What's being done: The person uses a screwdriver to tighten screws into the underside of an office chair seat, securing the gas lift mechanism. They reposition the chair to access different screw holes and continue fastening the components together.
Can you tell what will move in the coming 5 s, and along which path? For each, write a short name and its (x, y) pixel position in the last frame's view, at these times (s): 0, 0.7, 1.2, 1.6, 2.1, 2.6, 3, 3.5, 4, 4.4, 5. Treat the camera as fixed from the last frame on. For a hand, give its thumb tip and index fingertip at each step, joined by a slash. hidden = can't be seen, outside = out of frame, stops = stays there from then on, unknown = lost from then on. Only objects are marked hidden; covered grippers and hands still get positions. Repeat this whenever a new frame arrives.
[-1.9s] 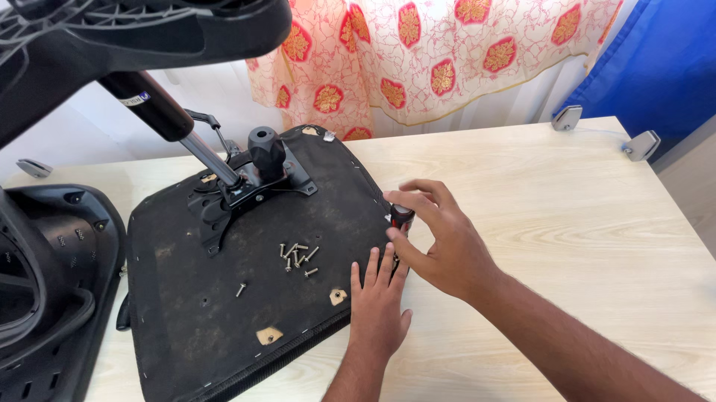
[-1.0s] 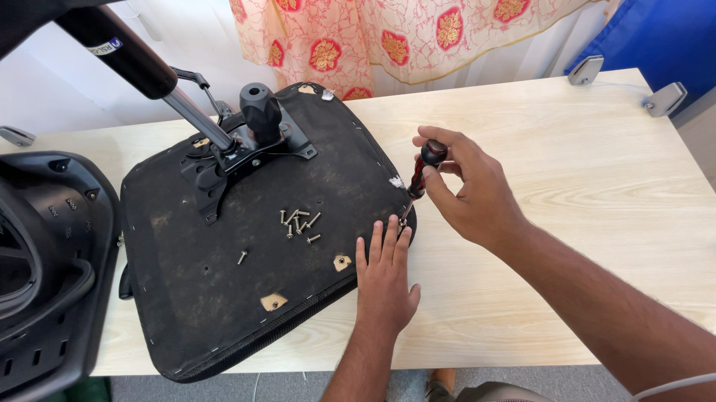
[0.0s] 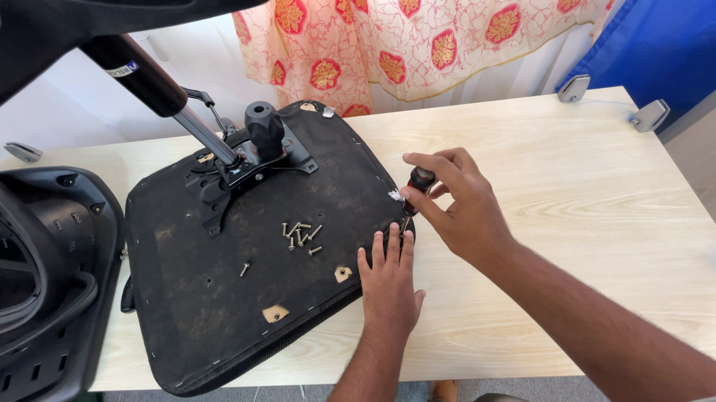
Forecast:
left hand: (422, 296)/(406, 232) (410, 289)/(406, 232) (410, 290)/(407, 234) (410, 290)/(408, 233) (409, 290)/(407, 234) (407, 291)/(405, 237) (403, 281)/(405, 235) stops
right hand: (407, 195)/(408, 158) (403, 189)/(399, 145) (406, 196)/(398, 154) (405, 195)/(405, 154) (408, 196)/(400, 154) (395, 205)/(392, 164) (392, 205)/(391, 162) (396, 203)/(395, 168) (409, 195)/(406, 156) (407, 196)/(405, 157) (400, 205)/(399, 166)

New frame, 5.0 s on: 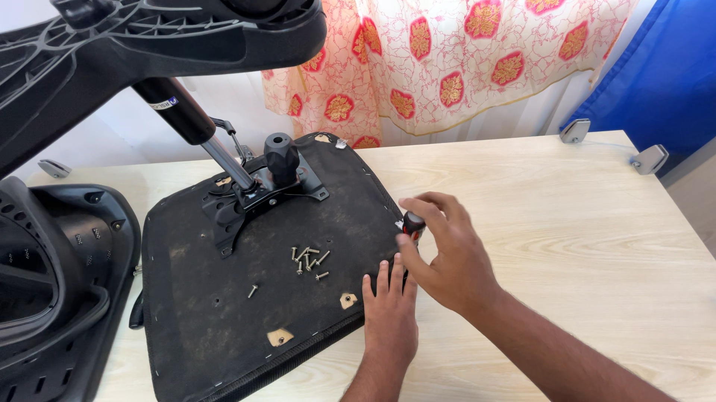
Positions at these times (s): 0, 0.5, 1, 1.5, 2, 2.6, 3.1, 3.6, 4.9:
left hand: (404, 314)/(409, 266) (427, 335)/(412, 264) (428, 338)/(409, 263) (427, 338)/(410, 264) stops
right hand: (408, 239)/(409, 203) (401, 233)/(403, 200) (407, 234)/(406, 201) (413, 232)/(408, 194) (408, 243)/(405, 202) (407, 224)/(404, 192) (416, 235)/(409, 196) (399, 236)/(407, 201) (406, 230)/(407, 196)

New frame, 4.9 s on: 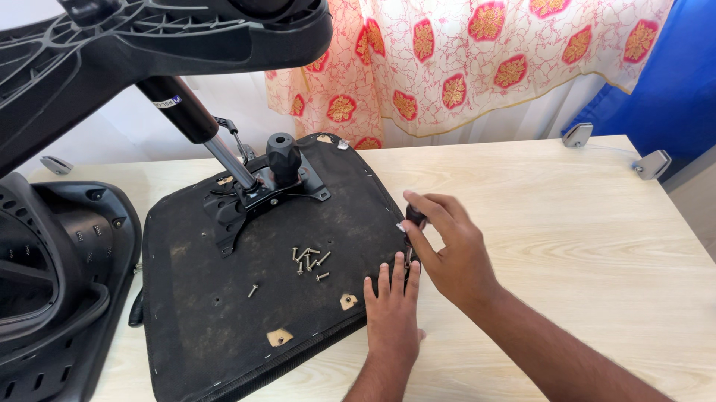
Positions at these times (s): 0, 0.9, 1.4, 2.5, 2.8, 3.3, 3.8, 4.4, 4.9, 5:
right hand: (407, 229)/(408, 195) (416, 230)/(412, 196) (401, 235)/(405, 200) (399, 238)/(404, 200) (415, 239)/(412, 197) (395, 243)/(400, 204) (404, 240)/(406, 199) (409, 235)/(406, 195) (404, 232)/(404, 203) (404, 227)/(404, 195)

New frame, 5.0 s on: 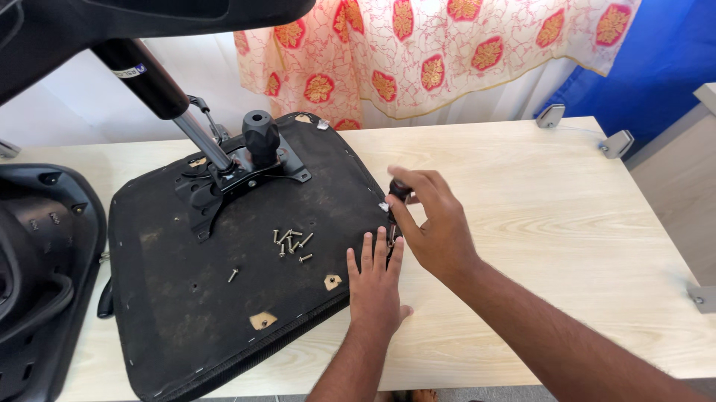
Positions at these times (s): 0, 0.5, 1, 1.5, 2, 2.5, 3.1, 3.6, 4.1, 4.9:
right hand: (391, 200)/(391, 167) (392, 200)/(397, 159) (404, 201)/(397, 165) (382, 211)/(386, 175) (384, 204)/(388, 173) (394, 209)/(395, 169) (377, 215)/(382, 177) (383, 209)/(383, 176) (397, 202)/(396, 164) (401, 209)/(389, 176)

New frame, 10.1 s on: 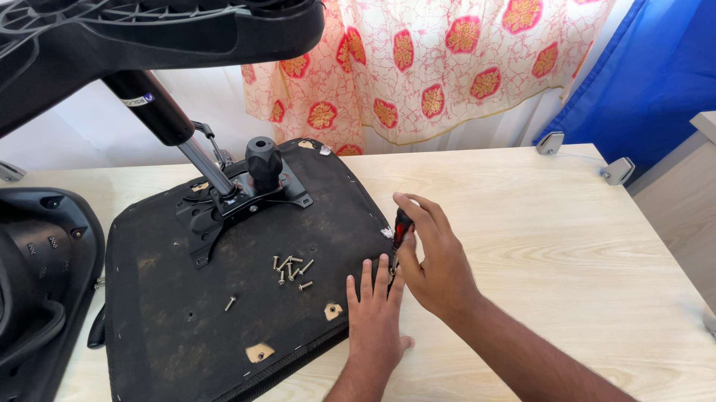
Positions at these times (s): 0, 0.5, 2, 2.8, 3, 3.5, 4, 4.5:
right hand: (405, 237)/(398, 198) (394, 239)/(402, 196) (403, 238)/(399, 200) (394, 241)/(394, 206) (403, 231)/(401, 193) (407, 239)/(399, 202) (388, 240)/(394, 200) (396, 235)/(399, 202)

